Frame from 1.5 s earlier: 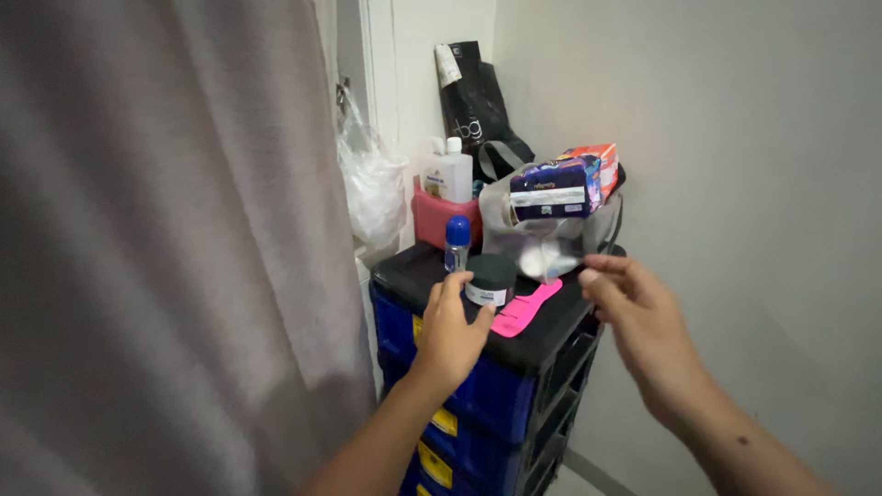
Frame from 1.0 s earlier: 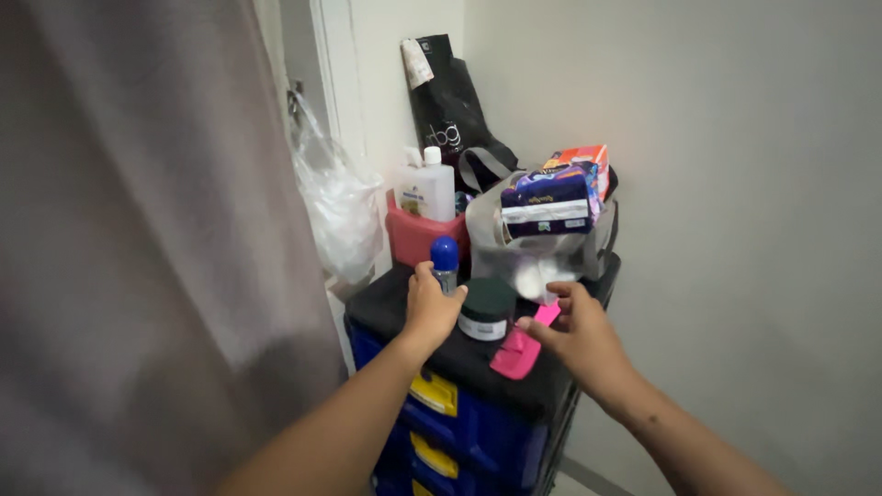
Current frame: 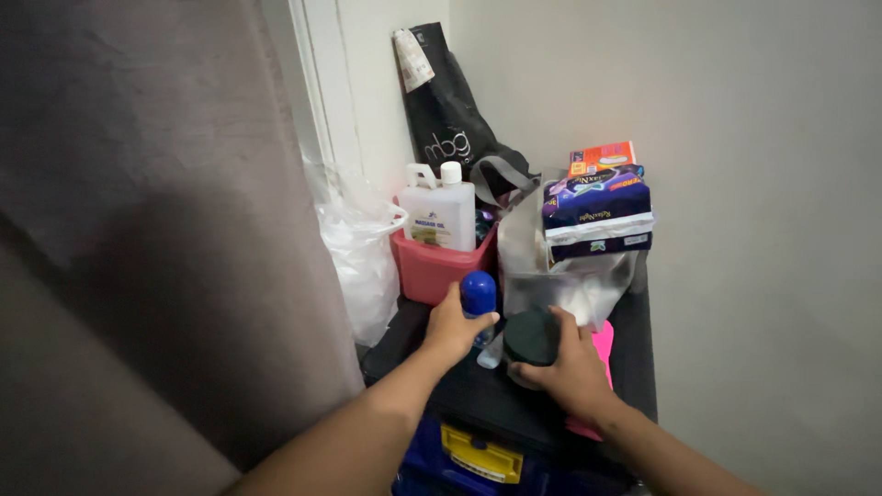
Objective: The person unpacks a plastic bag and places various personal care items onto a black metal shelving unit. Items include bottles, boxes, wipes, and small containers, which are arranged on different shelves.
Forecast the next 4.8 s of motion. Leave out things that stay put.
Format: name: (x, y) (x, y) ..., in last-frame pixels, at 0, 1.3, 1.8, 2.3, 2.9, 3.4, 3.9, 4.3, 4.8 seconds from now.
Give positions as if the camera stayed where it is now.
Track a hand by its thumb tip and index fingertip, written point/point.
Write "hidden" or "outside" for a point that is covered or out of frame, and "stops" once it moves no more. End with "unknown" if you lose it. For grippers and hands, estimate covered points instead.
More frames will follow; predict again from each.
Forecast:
clear roll-on deodorant with blue cap: (478, 306) (516, 222) (491, 153) (546, 141) (554, 120) (556, 137) (553, 140) (565, 157) (567, 155)
round jar with dark green lid: (532, 346) (587, 246) (542, 156) (579, 158) (585, 138) (575, 153) (567, 153) (570, 169) hidden
translucent plastic bag with gray handles: (566, 280) (566, 280) (566, 280) (566, 280) (602, 260) (595, 266) (581, 270) (570, 278) (593, 263)
left hand: (497, 318)/(465, 294) (500, 192)/(550, 224) (461, 132)/(499, 153) (516, 120)/(544, 146) (516, 103)/(547, 130) (530, 123)/(544, 144) (534, 131)/(538, 152) (558, 159)/(542, 154) (563, 151)/(550, 162)
right hand: (514, 371)/(555, 306) (577, 261)/(618, 198) (678, 191)/(672, 202) (655, 227)/(643, 235) (647, 226)/(640, 243) (635, 213)/(632, 240) (626, 209)/(624, 241) (623, 218)/(623, 240) (572, 174)/(548, 132)

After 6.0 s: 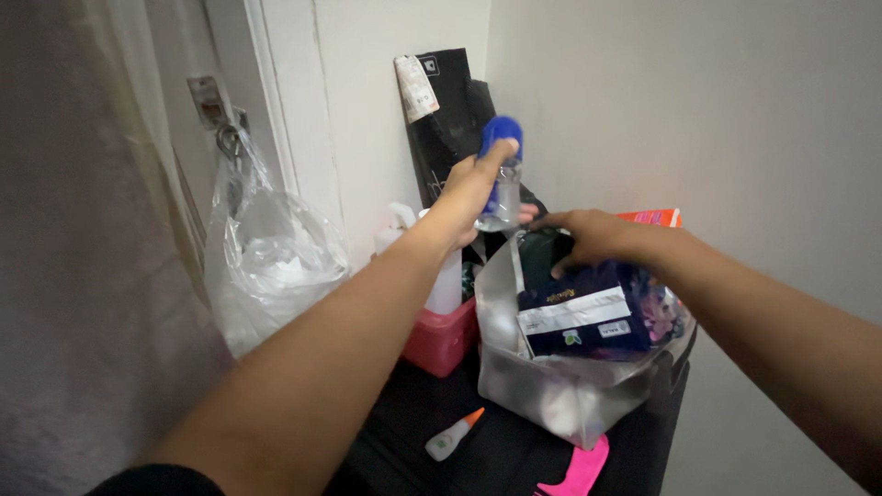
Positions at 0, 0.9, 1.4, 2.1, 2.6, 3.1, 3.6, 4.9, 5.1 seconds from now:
clear roll-on deodorant with blue cap: (500, 175) (492, 269) (497, 273) (532, 246) (613, 258) (811, 349) outside hidden hidden
round jar with dark green lid: (544, 255) (544, 266) (544, 266) (581, 221) (680, 243) outside outside hidden hidden
translucent plastic bag with gray handles: (572, 375) (559, 382) (559, 369) (586, 355) (652, 394) outside outside hidden hidden
dark purple sanitary pad pack: (593, 313) (593, 313) (593, 313) (621, 284) (715, 324) outside outside hidden hidden
orange pantyliner pack: (650, 220) (650, 220) (650, 220) (685, 216) (819, 257) outside hidden hidden hidden
left hand: (505, 149)/(509, 168) (527, 247)/(521, 260) (528, 252)/(490, 260) (573, 232)/(524, 227) (663, 250)/(613, 227) outside/(812, 317) outside unknown
right hand: (560, 277)/(537, 228) (666, 310)/(676, 331) (650, 303)/(652, 318) (700, 279)/(695, 299) (826, 329)/(811, 360) outside unknown

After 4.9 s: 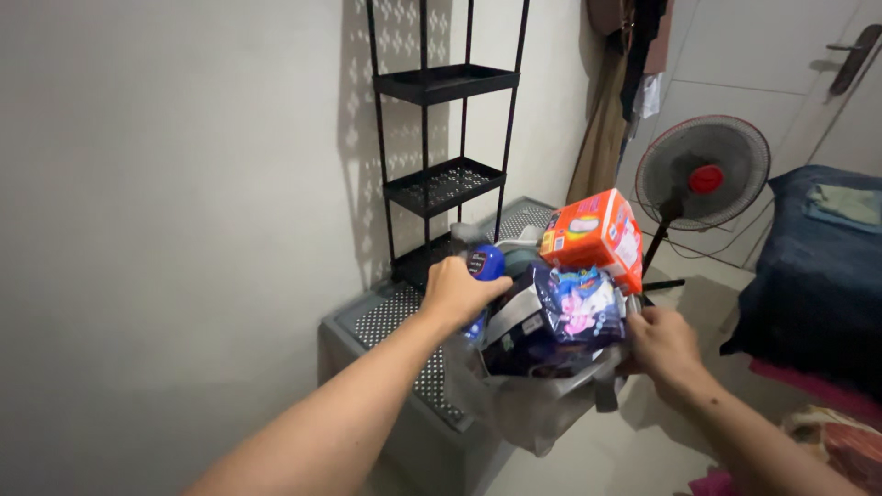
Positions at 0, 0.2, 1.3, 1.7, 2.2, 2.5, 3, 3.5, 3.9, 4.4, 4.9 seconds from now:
clear roll-on deodorant with blue cap: (480, 291) (488, 288) (502, 266) (527, 255) (537, 253) (539, 249) (543, 248) (555, 228) (562, 174) (544, 150) (492, 117)
round jar with dark green lid: (522, 265) (529, 262) (524, 241) (543, 230) (546, 228) (544, 227) (549, 227) hidden hidden hidden hidden
translucent plastic bag with gray handles: (539, 386) (541, 360) (545, 285) (570, 266) (575, 257) (572, 253) (571, 253) (569, 242) stops
dark purple sanitary pad pack: (554, 318) (553, 315) (548, 272) (567, 253) (571, 244) (569, 241) (573, 243) (577, 238) stops
orange pantyliner pack: (594, 238) (590, 239) (554, 223) (560, 210) (552, 208) (549, 207) (554, 209) (563, 207) stops
left hand: (508, 283)/(476, 279) (515, 279)/(485, 277) (519, 254)/(498, 263) (540, 242)/(520, 255) (546, 239)/(530, 252) (549, 236)/(537, 249) (553, 235)/(539, 248) (567, 216)/(548, 225) (579, 161)/(559, 166) (572, 136)/(549, 134) (516, 110)/(475, 100)
right hand: (630, 314)/(621, 330) (623, 313)/(614, 327) (583, 265)/(580, 276) (589, 245)/(587, 255) (582, 234)/(579, 240) (577, 234)/(576, 239) (584, 237)/(584, 245) (590, 224)/(589, 232) (583, 179)/(573, 166) (545, 172)/(543, 151) (491, 130)/(488, 127)

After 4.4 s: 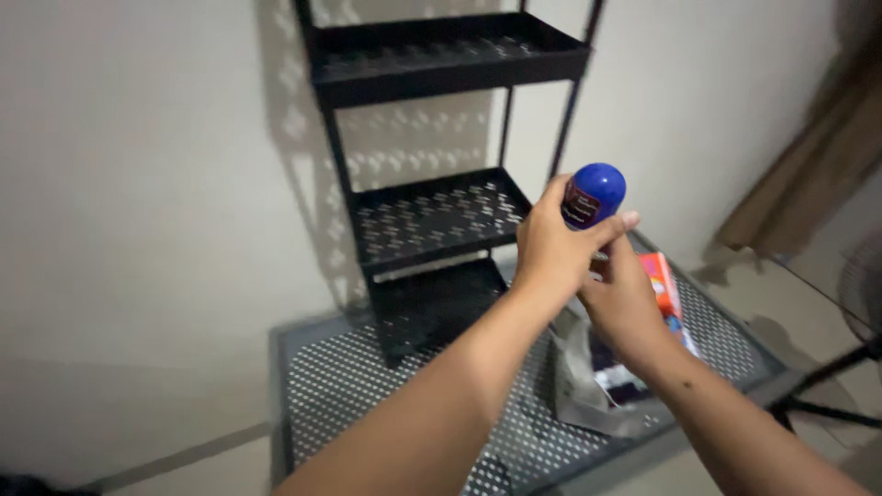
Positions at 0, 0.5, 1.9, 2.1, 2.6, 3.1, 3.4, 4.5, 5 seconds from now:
clear roll-on deodorant with blue cap: (588, 214) (459, 125) (326, 10) (316, 11) (338, 8) stops
round jar with dark green lid: hidden hidden hidden hidden hidden hidden hidden (620, 308) (626, 281)
left hand: (637, 219)/(594, 192) (480, 139)/(414, 91) (379, 120)/(331, 108) (373, 134)/(329, 123) (428, 148)/(381, 134) (585, 202)/(548, 181) (632, 277)/(611, 271) (623, 321)/(594, 297) (620, 266)/(600, 282)
right hand: (563, 265)/(582, 216) (440, 165)/(448, 153) (334, 62)/(340, 48) (321, 50)/(341, 46) (356, 23)/(362, 5) (579, 80)/(558, 72) (657, 225)/(637, 221) (674, 326)/(653, 291) (655, 330)/(652, 287)

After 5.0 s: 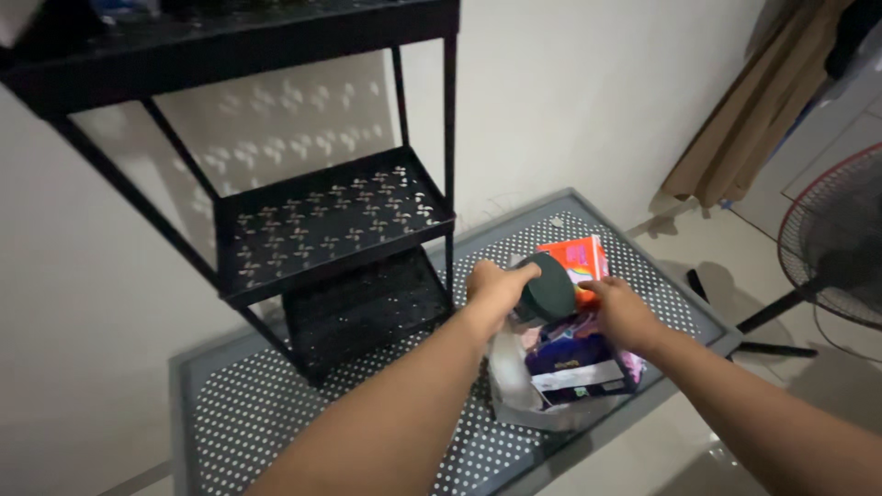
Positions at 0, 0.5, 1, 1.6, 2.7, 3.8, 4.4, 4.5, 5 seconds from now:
round jar with dark green lid: (543, 289) (517, 255) (400, 149) outside (186, 4) outside outside outside hidden
left hand: (536, 272)/(518, 288) (488, 212)/(491, 236) (317, 68)/(352, 113) outside/(158, 78) (146, 65)/(197, 105) (231, 69)/(261, 107) (529, 253)/(543, 273) (537, 280)/(557, 301) (533, 348)/(535, 350)
right hand: (583, 331)/(579, 282) (526, 292)/(545, 211) (322, 189)/(387, 52) outside (163, 37)/outside (295, 27)/outside (570, 300)/(599, 279) (574, 322)/(610, 301) (575, 359)/(614, 325)

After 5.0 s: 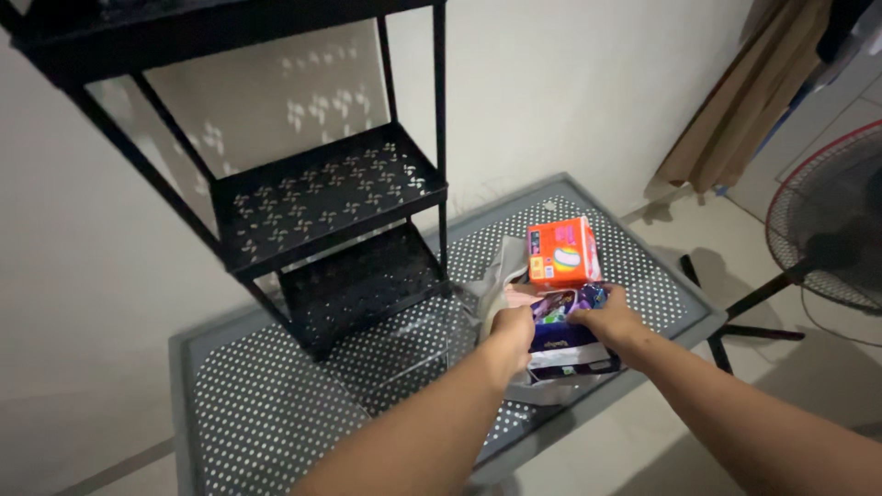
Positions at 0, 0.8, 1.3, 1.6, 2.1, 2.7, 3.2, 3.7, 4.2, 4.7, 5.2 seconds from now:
dark purple sanitary pad pack: (566, 331) (453, 309) (334, 306) (335, 322) (303, 298) (299, 296) (307, 291) stops
orange pantyliner pack: (562, 252) (562, 252) (562, 252) (562, 252) (562, 252) (562, 252) (562, 252) (562, 252) (552, 265) (515, 250) (409, 299)
left hand: (528, 312)/(531, 314) (410, 288)/(433, 321) (344, 302)/(369, 303) (341, 316)/(338, 321) (322, 318)/(322, 321) (310, 342)/(321, 355) (393, 292)/(397, 305) (518, 268)/(525, 286) (544, 254)/(545, 270) (489, 245)/(488, 266) (371, 286)/(391, 296)
right hand: (568, 317)/(605, 287) (496, 277)/(507, 237) (389, 274)/(385, 251) (368, 306)/(369, 293) (346, 283)/(357, 290) (333, 288)/(328, 286) (441, 274)/(438, 266) (586, 276)/(598, 284) (576, 280)/(580, 286) (545, 249)/(543, 256) (440, 281)/(437, 287)

